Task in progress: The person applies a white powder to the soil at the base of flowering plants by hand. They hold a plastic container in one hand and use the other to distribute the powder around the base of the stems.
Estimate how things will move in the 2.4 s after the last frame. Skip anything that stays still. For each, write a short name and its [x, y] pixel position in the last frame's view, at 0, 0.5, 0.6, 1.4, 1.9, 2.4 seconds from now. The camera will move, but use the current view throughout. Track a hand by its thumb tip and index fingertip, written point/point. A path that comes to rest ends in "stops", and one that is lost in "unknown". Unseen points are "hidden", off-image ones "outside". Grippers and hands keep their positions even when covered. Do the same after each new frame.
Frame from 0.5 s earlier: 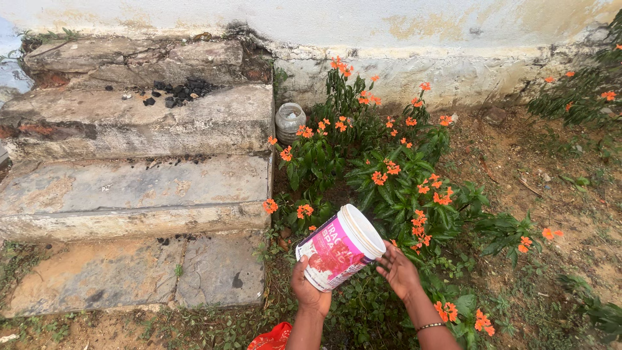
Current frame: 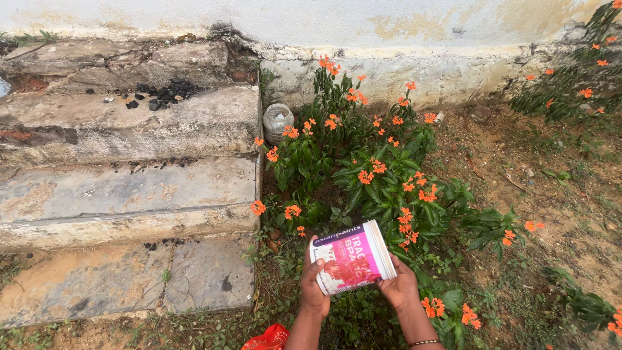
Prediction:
pink and white plastic paint tub: [351, 258] [359, 263] [360, 263] [334, 248] [337, 247] [350, 254]
left hand: [321, 262]/[315, 239] [335, 265]/[320, 239] [334, 264]/[319, 239] [298, 258]/[312, 246] [301, 257]/[314, 245] [317, 257]/[320, 243]
right hand: [397, 258]/[386, 253] [392, 260]/[381, 248] [392, 259]/[382, 248] [390, 189]/[385, 187] [388, 200]/[381, 196] [402, 252]/[392, 252]

